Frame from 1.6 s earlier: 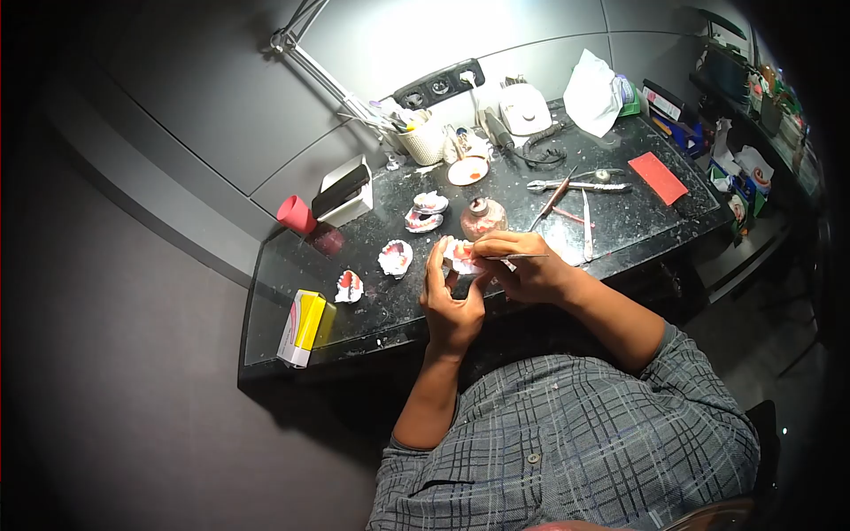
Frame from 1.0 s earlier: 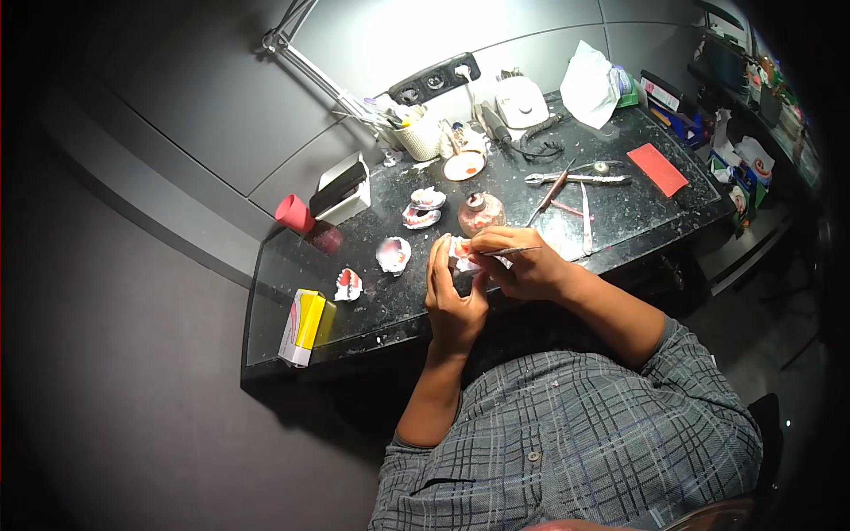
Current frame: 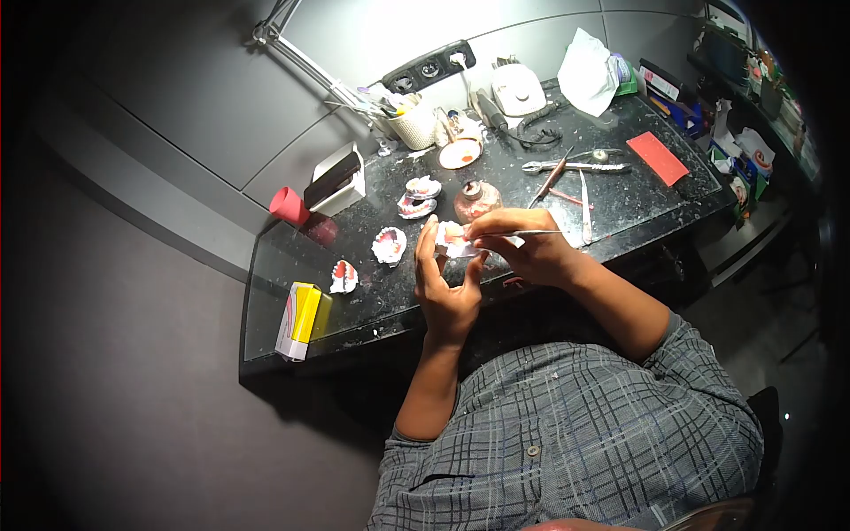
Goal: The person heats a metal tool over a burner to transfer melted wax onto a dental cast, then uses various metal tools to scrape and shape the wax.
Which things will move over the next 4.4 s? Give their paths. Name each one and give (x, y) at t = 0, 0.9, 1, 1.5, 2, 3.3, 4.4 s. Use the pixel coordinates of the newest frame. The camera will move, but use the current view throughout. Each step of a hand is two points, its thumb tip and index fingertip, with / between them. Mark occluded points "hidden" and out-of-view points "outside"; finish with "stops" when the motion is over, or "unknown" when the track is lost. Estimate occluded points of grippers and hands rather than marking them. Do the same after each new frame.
white dental cast with red wax: (454, 240) (455, 242) (455, 241) (454, 243) (449, 243) (449, 264) (456, 248)
left hand: (483, 253)/(436, 221) (478, 253)/(440, 220) (478, 251)/(440, 219) (478, 251)/(439, 222) (474, 247)/(435, 221) (412, 242)/(452, 233) (460, 266)/(441, 215)

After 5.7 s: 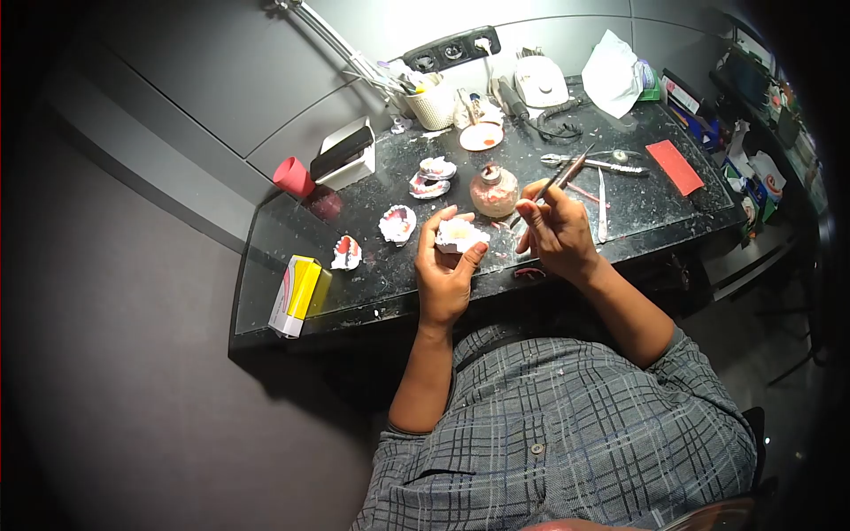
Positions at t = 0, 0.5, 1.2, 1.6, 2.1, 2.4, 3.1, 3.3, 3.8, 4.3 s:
white dental cast with red wax: (460, 236) (444, 236) (444, 248) (440, 248) (449, 243) (453, 240) (436, 263) (433, 262) (429, 261) (435, 257)
thin metal wax carver: (543, 190) (530, 195) (562, 219) (549, 220) (548, 220) (547, 220) (521, 244) (491, 227) stops
flat-handled metal scalpel: (602, 207) (602, 207) (602, 207) (602, 207) (602, 207) (602, 207) (602, 207) (602, 207) (611, 189) (672, 155)
left hand: (483, 241)/(454, 206) (410, 239)/(438, 201) (399, 231)/(441, 217) (386, 231)/(437, 216) (413, 229)/(434, 193) (423, 241)/(445, 205) (381, 236)/(461, 241) (378, 233)/(459, 236) (377, 234)/(458, 231) (381, 237)/(459, 228)
right hand: (517, 202)/(519, 201) (517, 224)/(532, 226) (519, 218)/(517, 206) (515, 219)/(515, 206) (516, 218)/(514, 208) (518, 215)/(519, 209) (545, 256)/(566, 245) (576, 208)/(599, 203) (622, 193)/(630, 193) (679, 145)/(661, 109)

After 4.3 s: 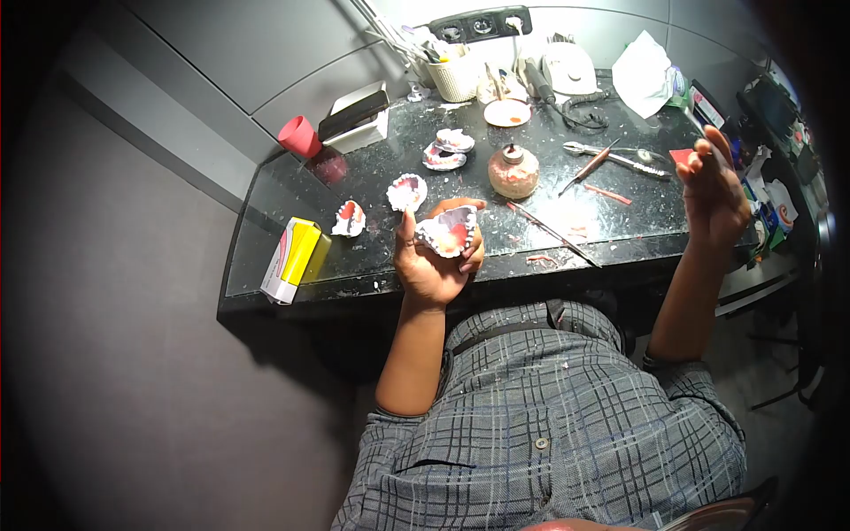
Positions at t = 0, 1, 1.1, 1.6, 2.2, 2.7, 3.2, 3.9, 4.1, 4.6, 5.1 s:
white dental cast with red wax: (448, 232) (474, 241) (470, 242) (464, 247) (464, 249) (463, 248) (467, 246) (474, 246) (476, 245) (482, 243) (485, 244)
flat-handled metal scalpel: (704, 166) (561, 226) (556, 238) (529, 268) (528, 271) (529, 271) (530, 270) (532, 263) (531, 264) (533, 259) (535, 254)
left hand: (392, 205)/(476, 204) (445, 219)/(496, 211) (441, 220)/(493, 207) (418, 236)/(482, 216) (420, 242)/(481, 219) (422, 236)/(480, 215) (425, 232)/(484, 213) (445, 218)/(496, 215) (440, 217)/(494, 218) (452, 206)/(501, 218) (459, 202)/(506, 224)
right hand: (712, 158)/(698, 118) (541, 233)/(534, 214) (531, 241)/(525, 222) (504, 270)/(498, 257) (496, 275)/(489, 261) (496, 274)/(490, 262) (505, 271)/(494, 258) (517, 265)/(503, 252) (518, 265)/(504, 251) (521, 262)/(511, 247) (525, 258)/(517, 245)

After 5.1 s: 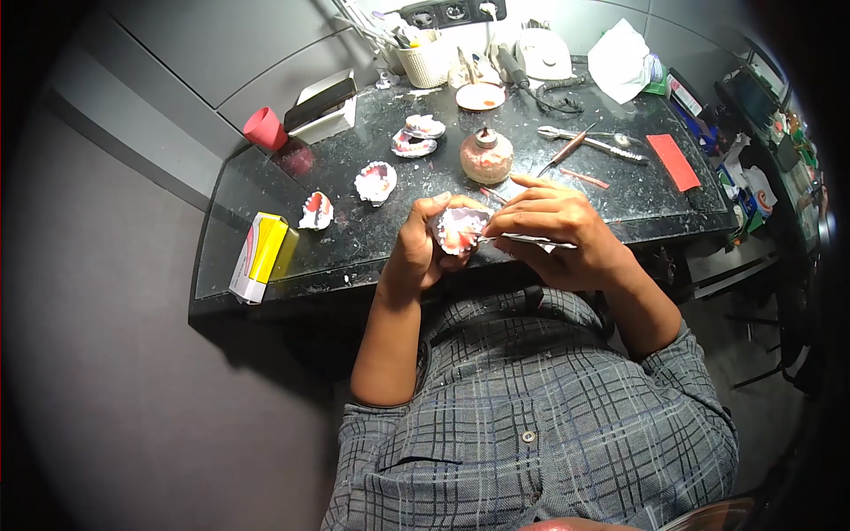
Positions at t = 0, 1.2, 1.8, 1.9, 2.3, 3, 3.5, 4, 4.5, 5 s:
flat-handled metal scalpel: (526, 239) (532, 224) (532, 236) (530, 239) (524, 252) (513, 265) (512, 266) (514, 266) (526, 260) (521, 265)

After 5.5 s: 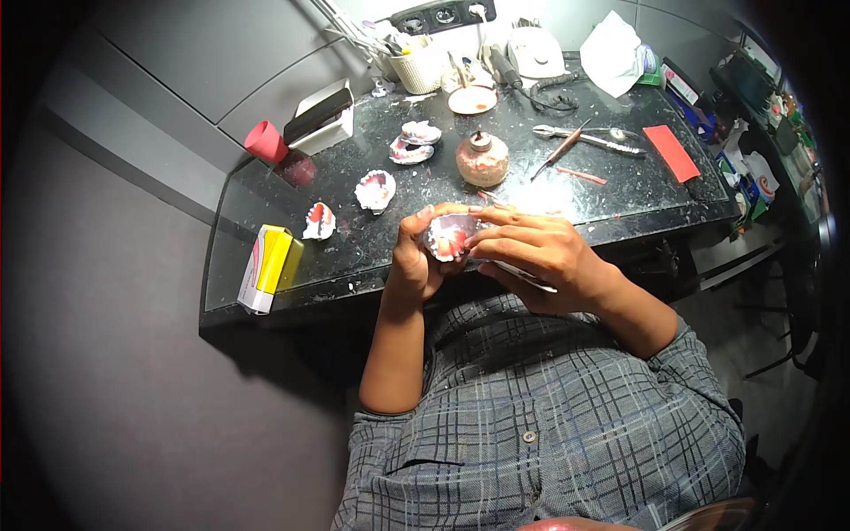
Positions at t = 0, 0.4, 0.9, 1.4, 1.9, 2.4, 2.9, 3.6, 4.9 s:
white dental cast with red wax: (452, 238) (445, 236) (435, 211) (410, 207) (409, 211) (406, 210) (407, 214) (416, 213) (416, 210)
thin metal wax carver: (494, 199) (494, 199) (494, 199) (494, 199) (494, 199) (494, 199) (494, 199) (519, 209) (562, 193)
flat-handled metal scalpel: (514, 272) (509, 276) (581, 221) (617, 148) (604, 152) (600, 152) (575, 222) (547, 235) (638, 146)
left hand: (418, 202)/(467, 209) (424, 199)/(465, 206) (422, 222)/(426, 168) (442, 214)/(381, 192) (440, 213)/(383, 204) (436, 212)/(381, 203) (421, 230)/(385, 188) (450, 221)/(404, 180) (362, 215)/(393, 176)
right hand: (493, 264)/(481, 250) (482, 263)/(466, 234) (542, 184)/(520, 155) (592, 116)/(580, 105) (579, 125)/(568, 114) (577, 126)/(564, 114) (533, 208)/(517, 174) (543, 217)/(537, 210) (627, 128)/(623, 120)

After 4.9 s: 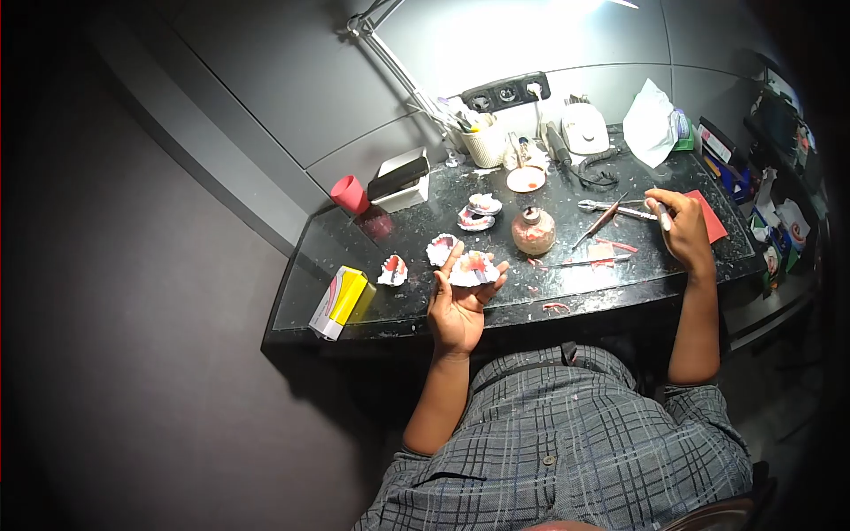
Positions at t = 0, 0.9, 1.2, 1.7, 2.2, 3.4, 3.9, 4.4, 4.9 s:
flat-handled metal scalpel: (663, 214) (702, 206) (703, 206) (699, 207) (688, 207) (563, 284) stops
left hand: (431, 269)/(458, 240) (434, 266)/(473, 245) (434, 266)/(473, 245) (437, 268)/(473, 245) (437, 267)/(464, 241) (465, 288)/(485, 250) (437, 273)/(476, 248) (442, 282)/(474, 248) (449, 294)/(466, 249)
right hand: (653, 198)/(650, 191) (680, 183)/(674, 176) (678, 182)/(673, 176) (674, 184)/(670, 178) (666, 187)/(662, 183) (528, 267)/(523, 253) (535, 265)/(533, 255) stops

